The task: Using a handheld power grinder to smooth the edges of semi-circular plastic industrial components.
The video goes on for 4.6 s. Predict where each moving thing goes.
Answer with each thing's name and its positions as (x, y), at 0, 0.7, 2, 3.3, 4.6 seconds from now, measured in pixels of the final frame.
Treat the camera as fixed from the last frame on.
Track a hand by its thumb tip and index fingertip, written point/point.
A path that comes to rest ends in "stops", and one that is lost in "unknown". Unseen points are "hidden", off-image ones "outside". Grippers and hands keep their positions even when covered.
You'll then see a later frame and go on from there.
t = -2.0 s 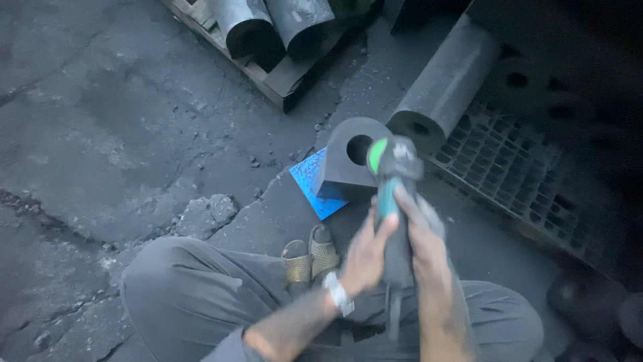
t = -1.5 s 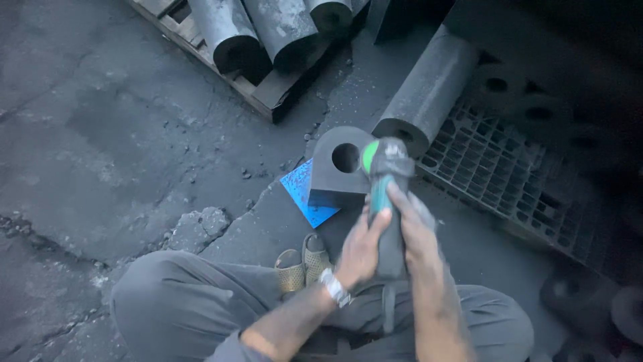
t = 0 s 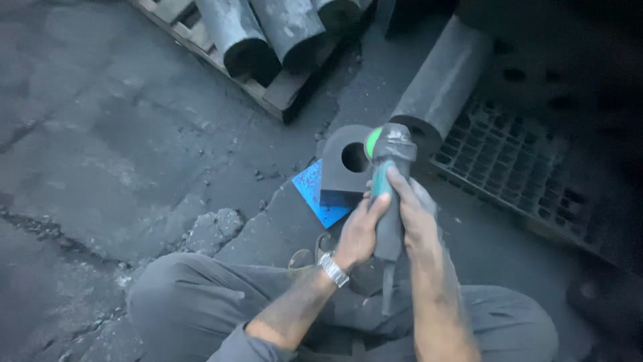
teal angle grinder with green disc: (388, 186) (441, 226) (468, 255) stops
left hand: (383, 208)/(387, 197) (424, 234)/(415, 233) (390, 229)/(370, 187) (419, 222)/(414, 185) (391, 183)/(359, 154)
right hand: (394, 171)/(380, 178) (456, 219)/(436, 213) (491, 251)/(462, 236) (489, 249)/(461, 235) (492, 256)/(469, 239)

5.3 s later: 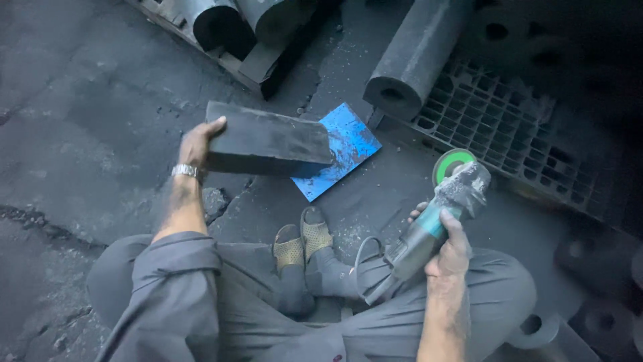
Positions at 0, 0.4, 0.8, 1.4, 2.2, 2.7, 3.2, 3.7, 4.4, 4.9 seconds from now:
teal angle grinder with green disc: (435, 221) (405, 230) (332, 228) (314, 235) (358, 212) (340, 217) (403, 191) (370, 200) (446, 198) (451, 229)
dark D-shaped block with bore hole: (269, 141) (321, 147) (337, 142) stops
left hand: (225, 122)/(222, 127) (276, 155)/(281, 158) (294, 154)/(292, 163) (289, 157)/(283, 136) (289, 157)/(284, 135) (289, 156)/(282, 134) (289, 155)/(281, 133) (289, 153)/(282, 131) (345, 179)/(334, 146) (299, 196)/(316, 167)
right hand: (447, 211)/(432, 202) (409, 220)/(400, 213) (319, 223)/(323, 220) (297, 233)/(305, 225) (343, 206)/(350, 205) (323, 212)/(331, 207) (393, 175)/(397, 177) (355, 191)/(361, 189) (450, 181)/(447, 183) (454, 213)/(448, 212)

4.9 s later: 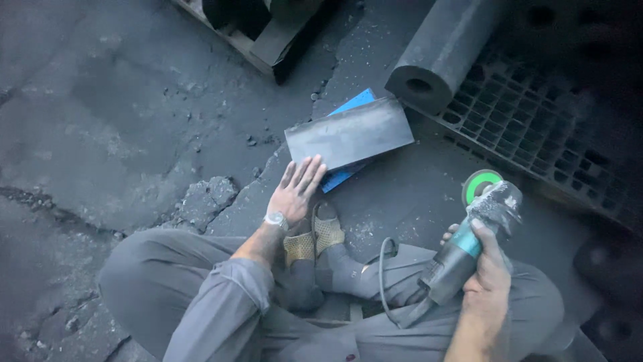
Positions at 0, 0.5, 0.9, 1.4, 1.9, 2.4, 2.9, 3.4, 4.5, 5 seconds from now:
teal angle grinder with green disc: (469, 239) (460, 237) (454, 236) (454, 236) (457, 231) (458, 230) (461, 233) (457, 230) (431, 238) (430, 222)
dark D-shaped block with bore hole: (350, 135) (344, 133) (343, 135) (323, 139) (319, 138) (312, 141) (268, 145) (323, 125) (349, 134) (346, 136)
left hand: (306, 194)/(325, 165) (332, 167)/(340, 156) (296, 139)/(283, 149) (287, 138)/(273, 141) (393, 158)/(394, 149) (377, 162)/(375, 161) (284, 151)/(261, 124) (334, 139)/(313, 114) (356, 171)/(348, 144) (395, 218)/(390, 217)
right hand: (475, 223)/(466, 219) (467, 221)/(459, 218) (463, 219)/(455, 217) (458, 218)/(451, 217) (462, 213)/(453, 212) (463, 214)/(455, 213) (467, 217)/(458, 213) (463, 215)/(457, 212) (438, 225)/(427, 218) (445, 208)/(420, 207)

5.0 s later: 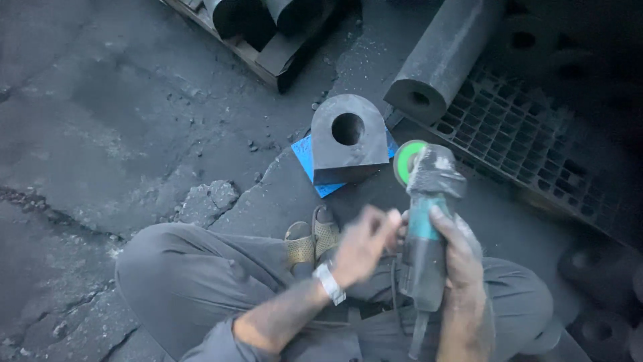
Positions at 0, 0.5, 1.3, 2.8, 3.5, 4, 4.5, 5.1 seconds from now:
teal angle grinder with green disc: (426, 221) (399, 216) (401, 219) (389, 215) (390, 203) (392, 207) (387, 209) (381, 184)
left hand: (394, 218)/(387, 218) (387, 238)/(403, 236) (386, 241)/(403, 232) (370, 237)/(389, 226) (377, 224)/(396, 218) (382, 225)/(398, 214) (371, 221)/(390, 212) (374, 202)/(388, 196)
right hand: (440, 208)/(416, 208) (396, 207)/(389, 207) (391, 214)/(390, 209) (373, 212)/(379, 204) (383, 191)/(382, 191) (392, 195)/(387, 195) (381, 195)/(378, 196) (381, 174)/(377, 174)

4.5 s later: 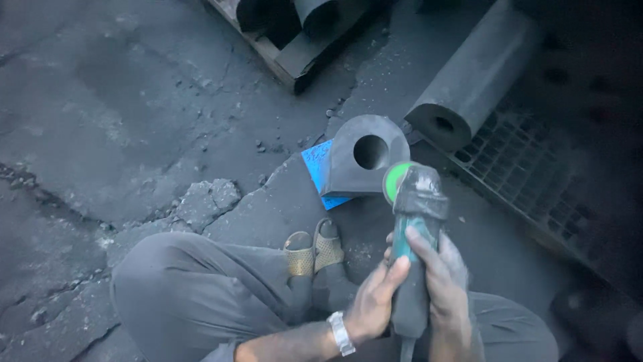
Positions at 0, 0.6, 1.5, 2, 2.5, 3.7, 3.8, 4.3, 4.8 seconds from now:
teal angle grinder with green disc: (414, 239) (410, 211) (396, 188) (412, 193) (409, 183) (384, 171) (401, 169) (413, 184) (369, 173)
left hand: (399, 253)/(413, 241) (401, 231)/(411, 222) (382, 207)/(402, 207) (397, 209)/(413, 209) (392, 197)/(410, 198) (376, 189)/(394, 183) (385, 186)/(398, 186) (395, 199)/(414, 204) (360, 196)/(372, 203)
right hand: (411, 225)/(404, 223) (414, 203)/(406, 199) (389, 183)/(384, 181) (406, 183)/(398, 180) (401, 169)/(396, 173) (376, 165)/(375, 165) (390, 157)/(383, 161) (414, 172)/(401, 175) (373, 163)/(363, 164)

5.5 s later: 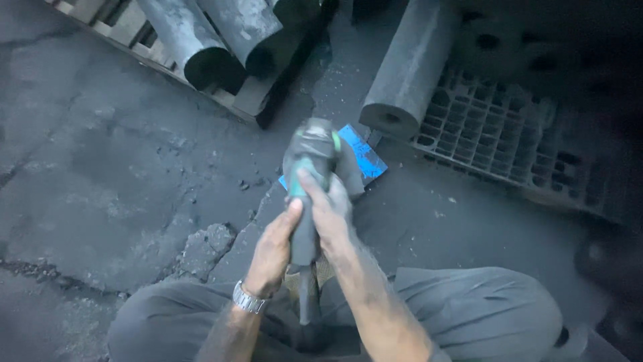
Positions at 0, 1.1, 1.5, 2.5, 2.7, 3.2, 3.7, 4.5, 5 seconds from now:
teal angle grinder with green disc: (306, 184) (330, 209) (335, 249) (331, 247) (339, 246) (399, 257) (387, 248) (357, 242) (344, 228)
left hand: (292, 206)/(313, 216) (317, 231)/(334, 233) (323, 273)/(334, 265) (320, 277)/(337, 269) (322, 279)/(341, 276) (391, 290)/(386, 271) (386, 284)/(390, 267) (361, 274)/(366, 253) (342, 258)/(351, 237)
right hand: (299, 173)/(301, 173) (328, 201)/(325, 200) (333, 237)/(330, 233) (331, 243)/(330, 235) (333, 244)/(331, 239) (406, 255)/(391, 245) (386, 245)/(377, 242) (351, 239)/(350, 231) (341, 225)/(340, 221)

